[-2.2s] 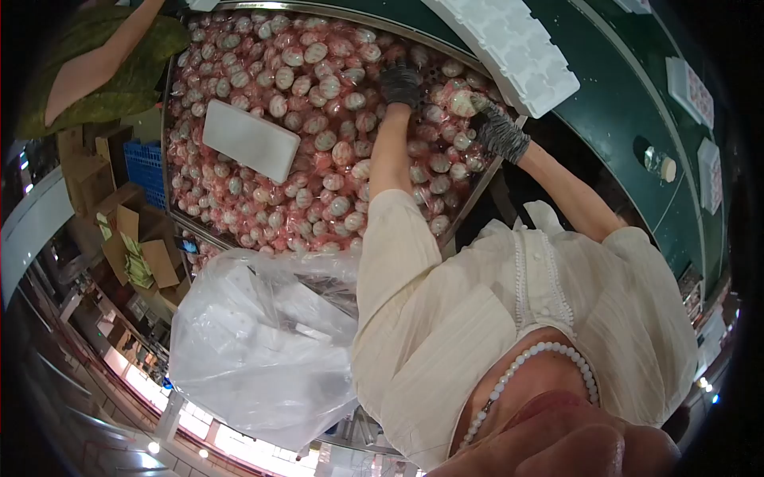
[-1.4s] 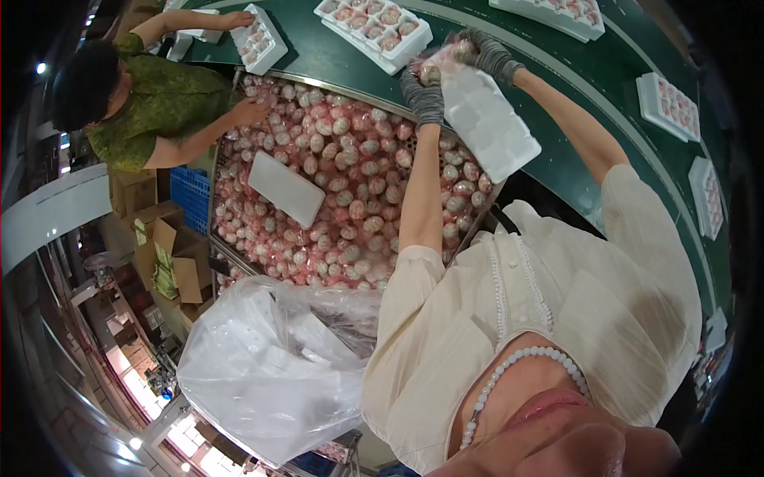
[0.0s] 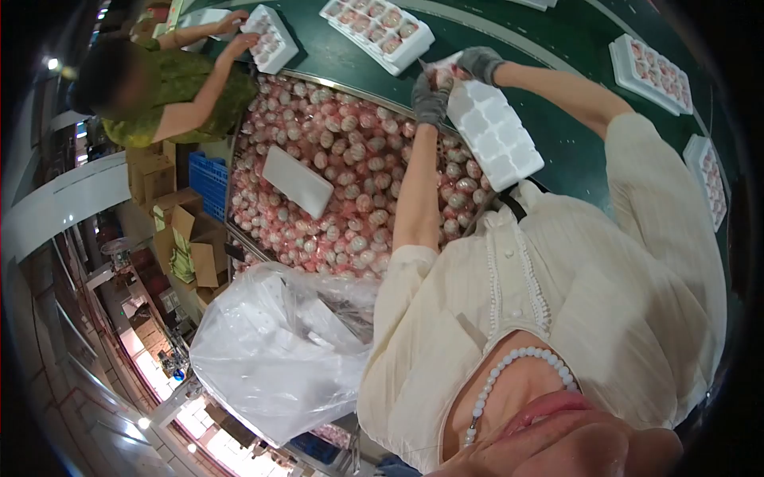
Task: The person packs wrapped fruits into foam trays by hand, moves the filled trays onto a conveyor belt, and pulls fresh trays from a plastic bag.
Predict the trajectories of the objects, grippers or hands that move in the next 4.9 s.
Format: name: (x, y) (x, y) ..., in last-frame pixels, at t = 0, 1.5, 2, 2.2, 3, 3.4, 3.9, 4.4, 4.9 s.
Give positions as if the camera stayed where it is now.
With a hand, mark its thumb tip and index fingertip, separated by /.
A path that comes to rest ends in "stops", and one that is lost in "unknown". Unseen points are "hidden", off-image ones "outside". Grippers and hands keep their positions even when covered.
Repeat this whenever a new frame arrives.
wrapped fruit: (441, 79) (442, 91) (446, 92) (447, 92) stops
wrapped fruit: (461, 72) (452, 84) hidden hidden hidden (472, 81) stops
wrapped fruit: hidden hidden hidden hidden (422, 158) (460, 123) (488, 102) (488, 96) (489, 95)
left hand: (448, 79)/(436, 71) (448, 106)/(444, 95) (458, 116)/(448, 96) (443, 128)/(434, 113) (427, 166)/(410, 156) (458, 128)/(444, 121) (480, 103)/(476, 100) (477, 94)/(474, 97) (484, 104)/(480, 95)
right hand: (461, 74)/(462, 70) (446, 92)/(447, 80) (443, 95)/(446, 93) (445, 98)/(445, 96) (448, 154)/(448, 138) (471, 137)/(470, 111) (494, 105)/(492, 85) (491, 108)/(488, 91) (495, 95)/(484, 74)

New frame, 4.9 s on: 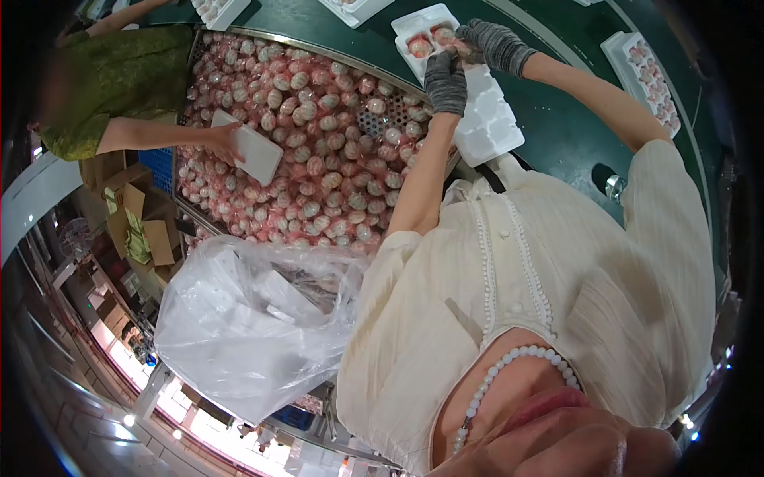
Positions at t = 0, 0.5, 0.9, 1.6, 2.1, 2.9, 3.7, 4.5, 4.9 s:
wrapped fruit: hidden hidden hidden hidden (355, 130) (436, 73) hidden hidden hidden
wrapped fruit: hidden hidden hidden hidden (374, 111) (488, 78) (472, 85) stops
left hand: (456, 61)/(452, 51) (456, 66)/(453, 58) (433, 69)/(431, 60) (389, 106)/(380, 108) (344, 132)/(348, 127) (444, 81)/(417, 63) (463, 80)/(444, 62) (440, 82)/(429, 66) (444, 77)/(436, 69)
right hand: (470, 53)/(460, 29) (449, 57)/(456, 52) (457, 58)/(461, 57) (393, 102)/(395, 96) (369, 120)/(365, 102) (484, 85)/(491, 64) (475, 94)/(474, 85) (460, 80)/(447, 60) (447, 74)/(445, 68)

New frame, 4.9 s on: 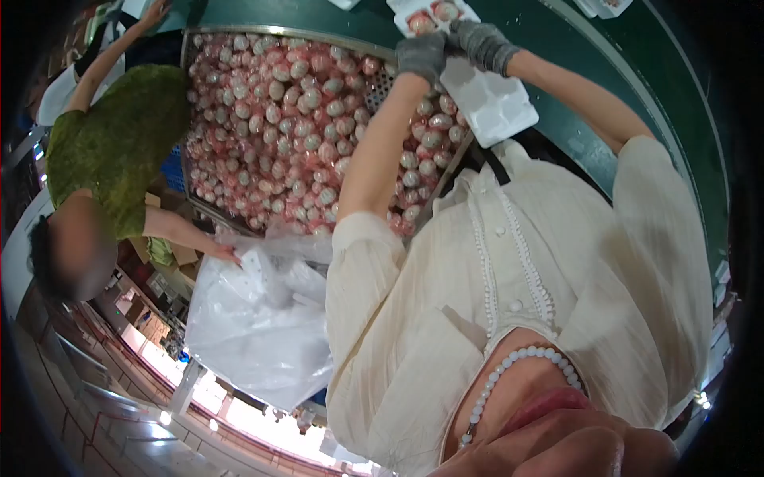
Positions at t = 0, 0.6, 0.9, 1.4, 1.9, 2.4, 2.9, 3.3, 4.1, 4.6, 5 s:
wrapped fruit: hidden hidden hidden (395, 127) (378, 120) (462, 84) hidden hidden hidden hidden hidden
wrapped fruit: hidden hidden hidden (426, 91) (444, 87) (517, 76) (504, 80) (506, 75) (499, 79) stops
left hand: (449, 51)/(440, 43) (427, 97)/(411, 88) (430, 107)/(419, 101) (401, 131)/(392, 121) (380, 130)/(384, 119) (463, 92)/(457, 68) (475, 73)/(460, 49) (463, 76)/(466, 54) (461, 72)/(461, 52) (457, 64)/(452, 53) (441, 88)/(430, 74)
right hand: (453, 48)/(449, 41) (441, 145)/(427, 127) (417, 95)/(423, 89) (421, 88)/(421, 72) (457, 108)/(445, 81) (512, 91)/(519, 65) (509, 92)/(514, 69) (506, 83)/(513, 62) (503, 84)/(503, 65) (494, 90)/(495, 72) (492, 88)/(498, 84)

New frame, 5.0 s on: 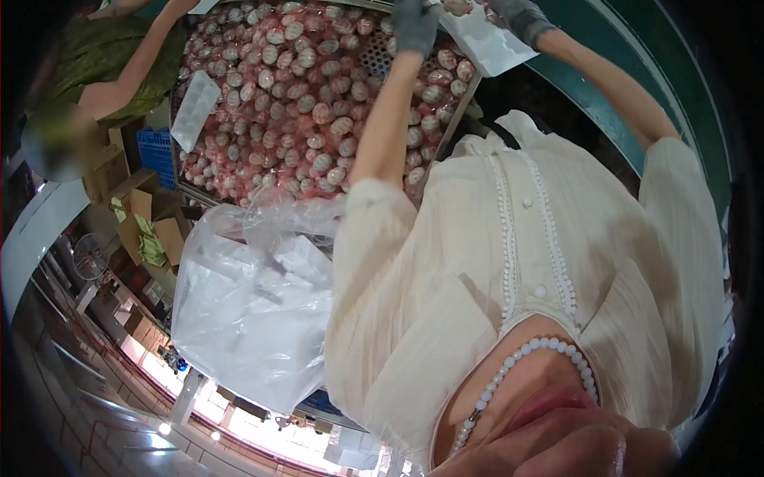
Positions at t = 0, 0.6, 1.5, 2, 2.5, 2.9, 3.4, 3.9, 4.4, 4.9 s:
white foam tray: (480, 24) (480, 24) (480, 24) outside outside stops
wrapped fruit: (497, 16) outside stops
wrapped fruit: hidden hidden (454, 39) (509, 22) (514, 16) (516, 19) (505, 12) (510, 17) (483, 13) (507, 30)
left hand: (442, 20)/(429, 9) (438, 93)/(417, 80) (462, 40)/(453, 22) (514, 32)/(500, 3) (520, 28)/(504, 3) (521, 33)/(511, 7) (514, 22)/(500, 3) (515, 24)/(505, 3) outside (496, 23)/(488, 20)
right hand: (493, 21)/(498, 19) (412, 36)/(412, 28) (523, 36)/(534, 7) (535, 33)/(526, 18) (522, 12)/outside (531, 10)/(531, 2) (516, 14)/(521, 5) (523, 17)/(525, 7) (520, 13)/(521, 9) (520, 34)/(527, 17)

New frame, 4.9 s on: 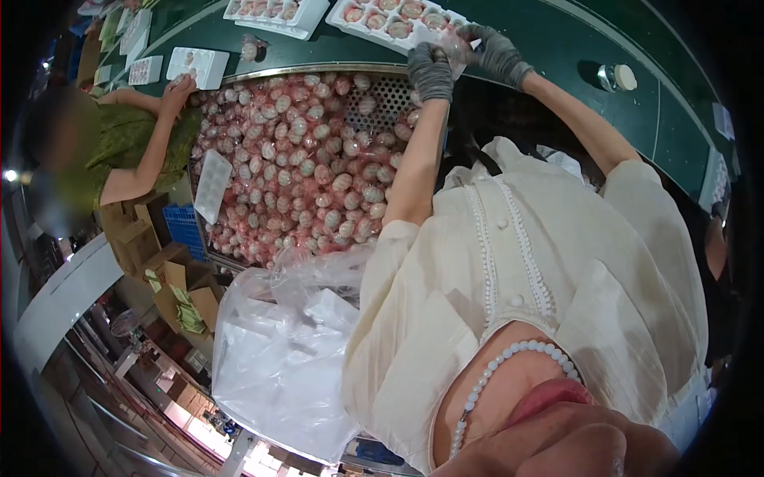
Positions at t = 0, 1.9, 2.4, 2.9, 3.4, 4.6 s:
white foam tray: (403, 24) (403, 24) (403, 24) (403, 24) (407, 26) outside
wrapped fruit: hidden (384, 70) (422, 40) (425, 45) (427, 41) hidden
left hand: (438, 52)/(430, 51) (383, 75)/(386, 66) (414, 43)/(407, 40) (424, 55)/(419, 44) (395, 46)/(383, 47) outside
right hand: (455, 53)/(458, 35) (396, 81)/(388, 62) (435, 47)/(420, 26) (433, 44)/(428, 38) (422, 11)/outside outside

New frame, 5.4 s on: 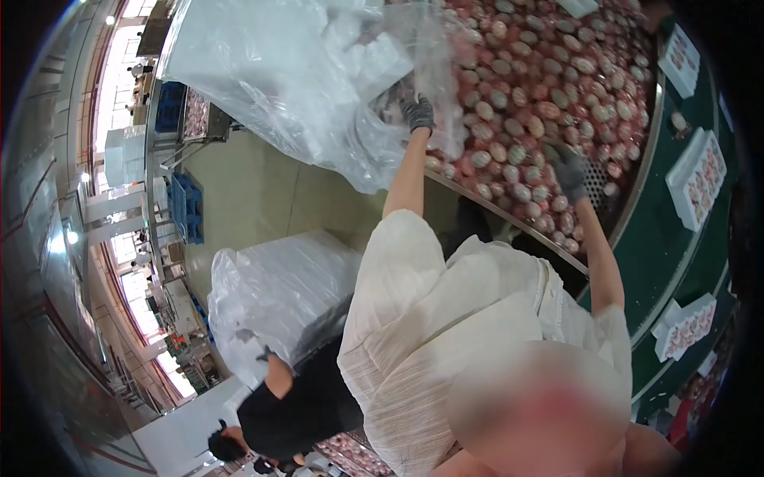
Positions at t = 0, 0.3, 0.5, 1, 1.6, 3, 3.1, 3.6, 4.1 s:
white foam tray: hidden hidden hidden hidden (320, 39) (642, 302) (642, 306) (640, 295) (641, 272)
white foam lid: hidden hidden hidden hidden hidden (648, 278) (644, 264) (632, 244) (631, 243)
large clear plastic bag: (310, 78) (277, 81) (264, 81) (266, 75) (328, 33) stops
left hand: (424, 94)/(413, 91) (349, 93)/(336, 84) (262, 70)/(256, 73) (261, 126)/(266, 123) (338, 36)/(330, 42) (623, 279)/(636, 273) (622, 257)/(637, 253) (606, 245)/(619, 219) (604, 252)/(606, 240)
right hand: (550, 153)/(548, 144) (399, 109)/(402, 106) (370, 60)/(378, 54) (352, 28)/(360, 22) (335, 28)/(343, 34) (616, 327)/(624, 333) (620, 331)/(627, 335) (622, 315)/(627, 327) (633, 300)/(639, 303)

